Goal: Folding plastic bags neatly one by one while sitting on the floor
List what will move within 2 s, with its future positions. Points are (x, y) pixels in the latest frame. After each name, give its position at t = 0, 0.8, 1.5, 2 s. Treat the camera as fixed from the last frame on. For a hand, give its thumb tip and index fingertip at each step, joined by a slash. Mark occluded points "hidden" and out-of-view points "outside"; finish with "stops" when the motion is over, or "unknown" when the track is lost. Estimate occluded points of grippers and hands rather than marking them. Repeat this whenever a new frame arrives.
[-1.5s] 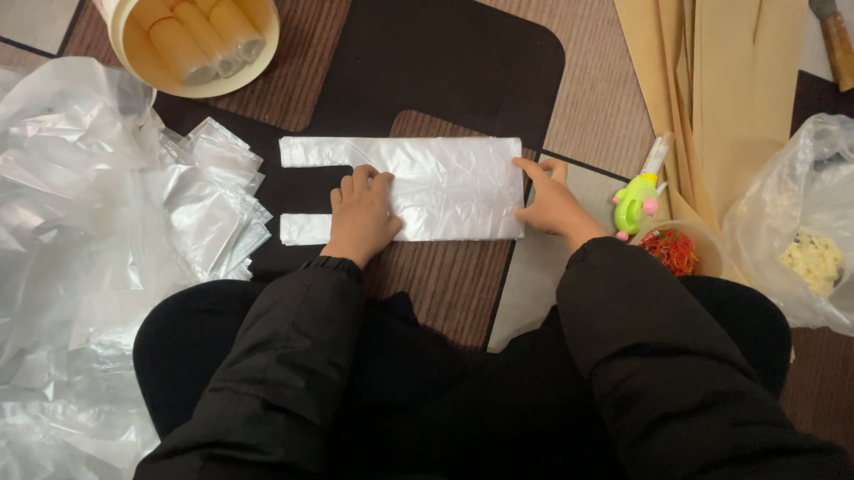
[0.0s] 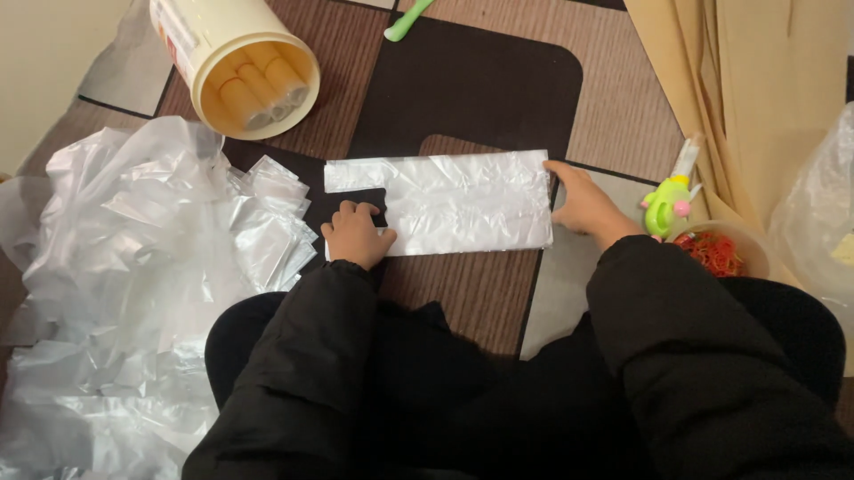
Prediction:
flattened translucent white plastic bag: (447, 204) (445, 203) (468, 208) (473, 189)
left hand: (387, 234)/(374, 216) (393, 232)/(383, 209) (372, 185)/(373, 179) (378, 165)/(383, 126)
right hand: (551, 223)/(544, 167) (542, 211)/(549, 199) (551, 210)/(555, 200) (536, 196)/(551, 186)

